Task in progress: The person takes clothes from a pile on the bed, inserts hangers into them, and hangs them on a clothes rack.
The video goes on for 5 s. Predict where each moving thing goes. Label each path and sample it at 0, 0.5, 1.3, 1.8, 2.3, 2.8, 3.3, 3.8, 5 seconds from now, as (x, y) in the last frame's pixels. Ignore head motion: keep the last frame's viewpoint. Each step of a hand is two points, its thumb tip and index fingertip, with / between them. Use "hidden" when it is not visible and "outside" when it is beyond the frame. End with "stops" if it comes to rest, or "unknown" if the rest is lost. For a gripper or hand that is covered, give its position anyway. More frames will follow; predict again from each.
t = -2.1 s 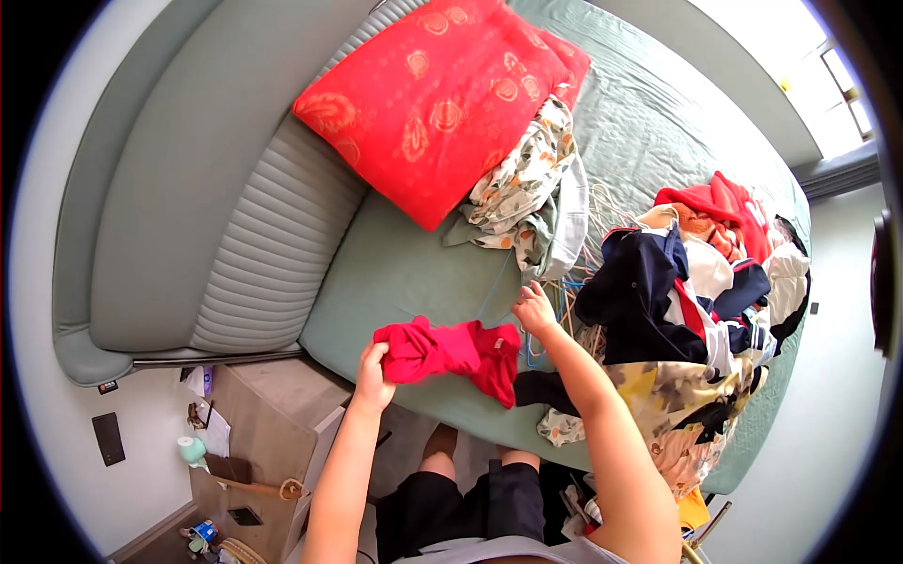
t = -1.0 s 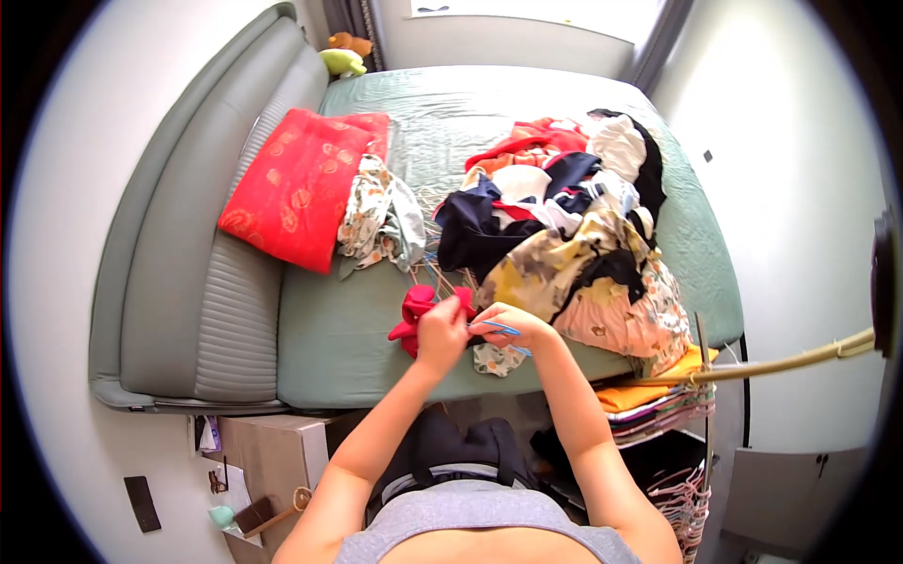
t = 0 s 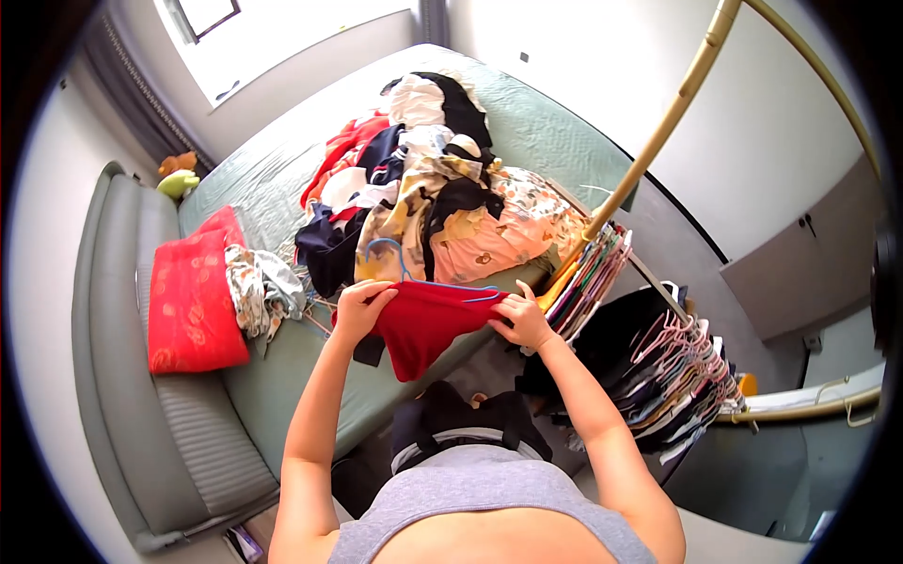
crimson top: (423, 324) (445, 310) (550, 389) (611, 347) (630, 297) (635, 315) (634, 329) (610, 327) (610, 327)
blue hanger: (412, 283) (445, 272) (601, 374) (656, 323) (674, 292) (681, 307) (683, 325) (684, 316) hidden
yellow camouflage shirt: (402, 211) (402, 211) (402, 211) (402, 211) (402, 211) (402, 211) (402, 211) (402, 211) (423, 237)
left hand: (395, 293)/(392, 285) (437, 288)/(438, 276) (529, 331)/(538, 324) (606, 336)/(609, 334) (627, 319)/(627, 321) (609, 319)/(611, 316) (628, 340)/(630, 338) (460, 288)/(459, 284) (409, 265)/(411, 266)
right hand: (493, 320)/(497, 312) (463, 312)/(468, 291) (585, 395)/(583, 393) (632, 343)/(629, 342) (641, 314)/(636, 313) (648, 321)/(645, 318) (652, 341)/(653, 342) (540, 306)/(538, 302) (410, 255)/(409, 263)

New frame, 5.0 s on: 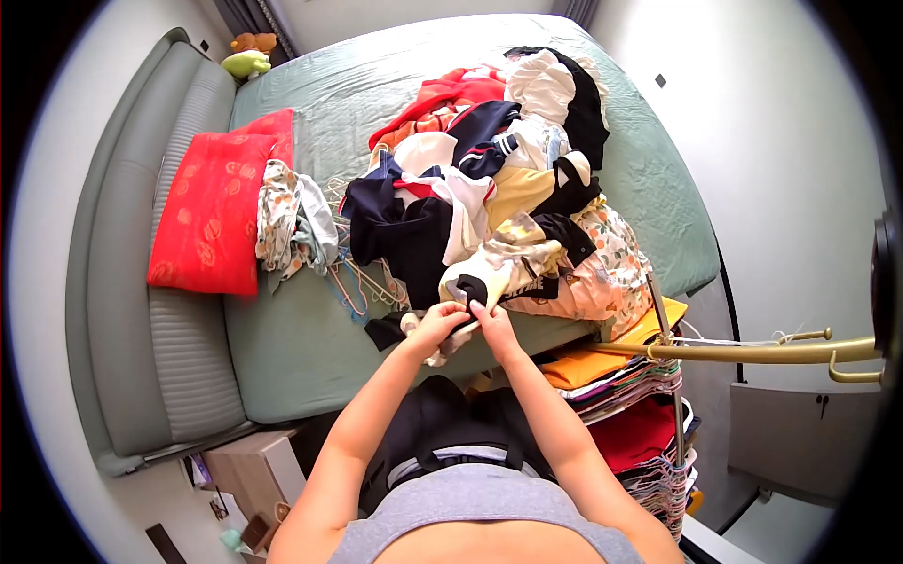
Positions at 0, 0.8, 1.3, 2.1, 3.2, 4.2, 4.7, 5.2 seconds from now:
yellow camouflage shirt: (494, 268) (402, 371) (315, 341) (310, 322) (305, 335) (411, 389) (427, 366) (431, 355)
blue hanger: (347, 286) (347, 286) (347, 286) (339, 260) (330, 332) (543, 399) (545, 376) (438, 330)
left hand: (468, 314)/(469, 313) (341, 375)/(349, 368) (226, 336)/(224, 323) (266, 332)/(265, 318) (311, 348)/(304, 326) (511, 411)/(494, 410) (505, 375)/(491, 367) (392, 328)/(381, 330)
right hand: (474, 304)/(468, 308) (403, 324)/(405, 319) (298, 304)/(295, 303) (337, 265)/(345, 260) (322, 335)/(329, 333) (530, 397)/(525, 402) (475, 402)/(502, 381) (516, 383)/(524, 380)

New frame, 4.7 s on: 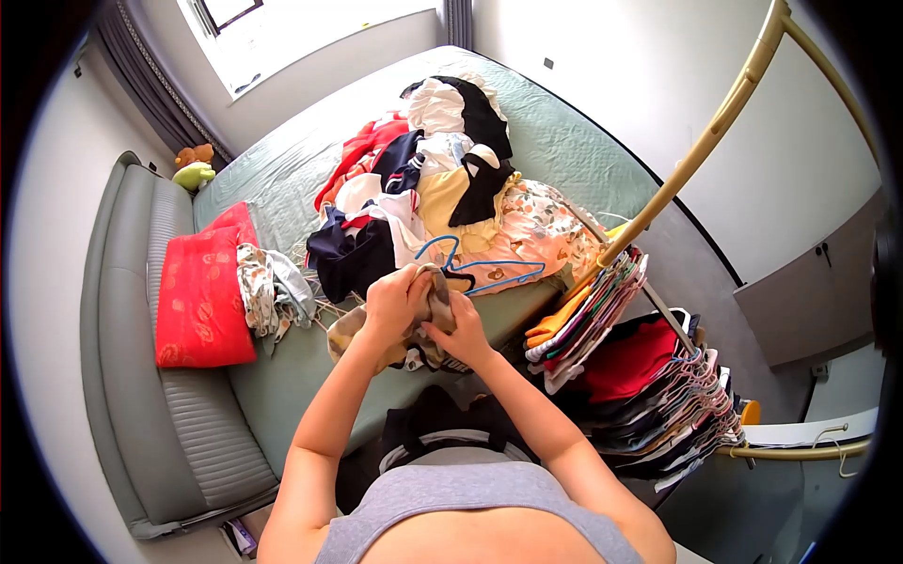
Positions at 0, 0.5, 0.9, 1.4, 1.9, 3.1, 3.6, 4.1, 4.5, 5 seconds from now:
yellow camouflage shirt: (395, 331) (390, 325) (370, 316) (375, 328) (419, 336) (576, 435) (624, 362) (637, 348) (628, 315) (624, 305)
blue hanger: (463, 268) (381, 279) (392, 285) (416, 315) (492, 355) (618, 402) (646, 374) (658, 353) (641, 307) (626, 302)
left hand: (429, 275)/(419, 278) (342, 279)/(337, 287) (371, 286)/(361, 289) (373, 287)/(368, 290) (384, 265)/(388, 262) (549, 365)/(558, 366) (597, 353)/(603, 354) (587, 329)/(589, 325) (595, 330)/(601, 333) (585, 313)/(595, 314)
right hand: (427, 322)/(440, 296) (469, 313)/(473, 307) (405, 347)/(396, 341) (427, 332)/(434, 328) (497, 374)/(498, 376) (613, 414)/(601, 415) (641, 383)/(636, 382) (652, 358)/(648, 358) (637, 310)/(632, 310) (610, 311)/(619, 310)

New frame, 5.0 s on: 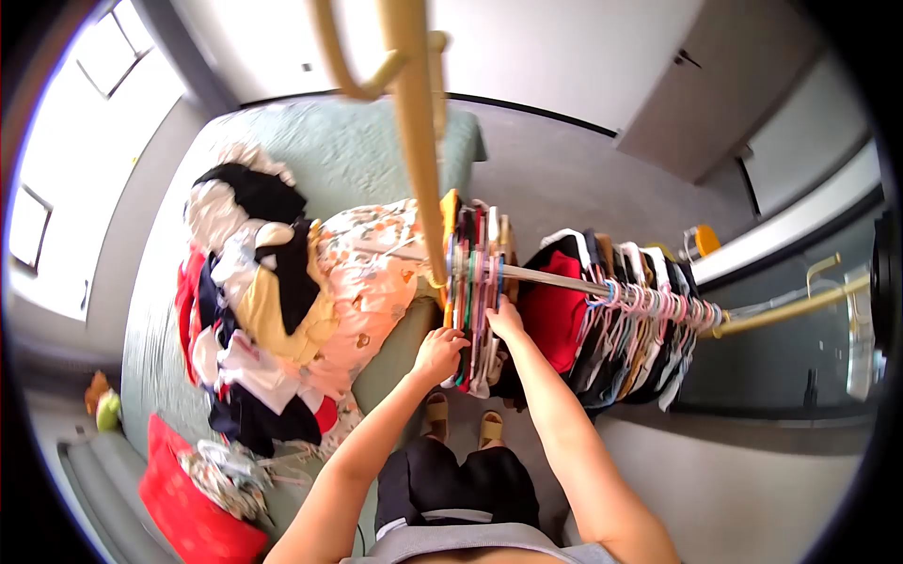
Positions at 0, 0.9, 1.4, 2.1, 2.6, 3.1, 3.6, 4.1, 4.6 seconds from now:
dark navy shirt: (261, 420) (261, 420) (261, 420) (309, 435) (294, 391) (323, 430) (329, 470) (316, 480) (335, 469)
white, navy and red polo shirt: (261, 378) (261, 368) (280, 368) (284, 349) (297, 323) stops
left hand: (456, 351)/(467, 344) (290, 411)/(281, 404) (266, 390)/(268, 389) (244, 465)/(234, 466) (288, 422)/(289, 415) (304, 462)/(283, 455) (291, 526)/(272, 523) (262, 523)/(245, 516) (272, 524)/(269, 520)
right hand: (488, 308)/(498, 296) (371, 394)/(369, 391) (319, 388)/(324, 388) (258, 312)/(257, 299) (280, 404)/(266, 397) (270, 408)/(279, 424) (281, 518)/(277, 519) (255, 513)/(251, 512) (272, 452)/(275, 454)

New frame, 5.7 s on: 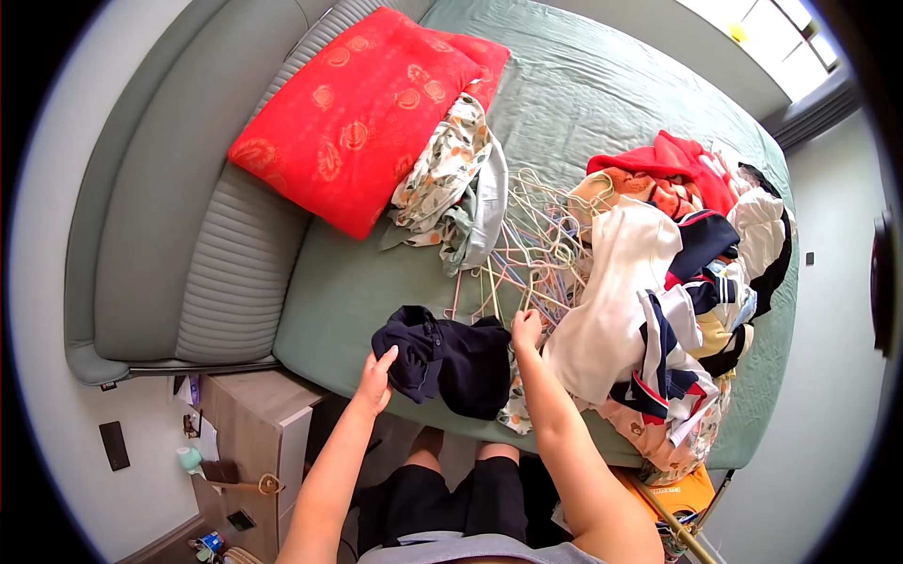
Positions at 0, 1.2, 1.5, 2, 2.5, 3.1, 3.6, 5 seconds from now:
dark navy shirt: (449, 360) (409, 398) (426, 441) (425, 431) (343, 477) (402, 436) (523, 556) outside
white hanger: (531, 292) (538, 476) (541, 490) (525, 483) (443, 472) (408, 409) outside outside
left hand: (394, 347)/(400, 336) (488, 435)/(479, 420) (468, 439)/(478, 421) (483, 465)/(501, 458) (378, 451)/(385, 446) (349, 425)/(357, 421) (519, 557)/(541, 562) (595, 558)/(596, 554)
right hand: (520, 310)/(524, 315) (499, 425)/(507, 430) (560, 453)/(556, 447) (517, 407)/(560, 400) (483, 352)/(488, 346) (563, 417)/(554, 412) (534, 560)/(548, 560) outside

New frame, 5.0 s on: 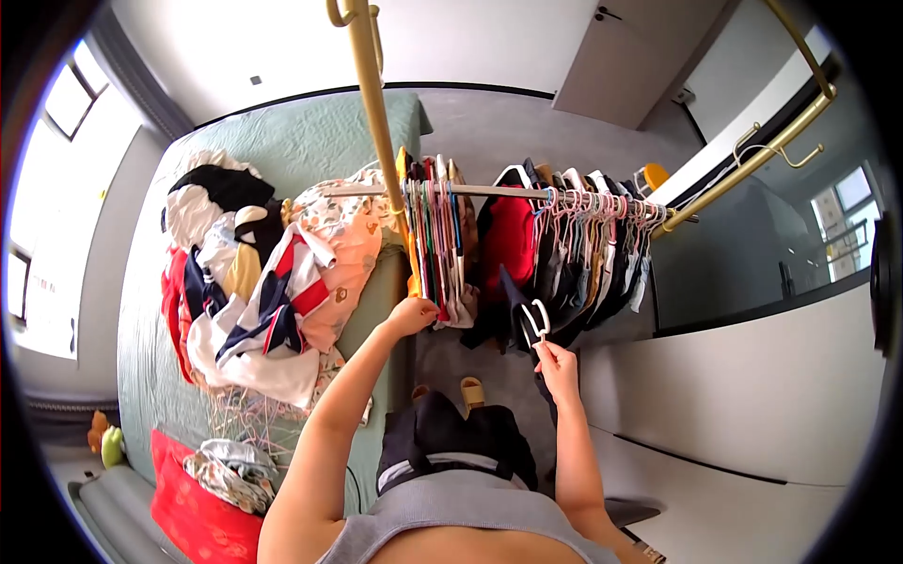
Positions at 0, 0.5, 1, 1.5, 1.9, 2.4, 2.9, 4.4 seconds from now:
dark navy shirt: (525, 331) (481, 290) (474, 229) hidden hidden hidden hidden hidden
white hanger: (535, 327) (498, 246) (475, 209) hidden hidden hidden hidden hidden
white, navy and red polo shirt: (279, 303) (279, 303) (279, 303) (279, 303) (282, 313) (287, 311) (305, 384) (327, 506)
left hand: (434, 314)/(436, 310) (440, 297)/(442, 295) (452, 260)/(454, 258) (400, 309)/(401, 306) (284, 354)/(272, 350) (249, 338)/(254, 336) (251, 421)/(233, 419) (283, 541)/(288, 535)
right hand: (539, 343)/(534, 346) (498, 254)/(492, 255) (474, 213)/(472, 216) (444, 232)/(445, 215) (354, 323)/(343, 314) (303, 344)/(302, 318) (255, 363)/(257, 369) (270, 451)/(275, 449)

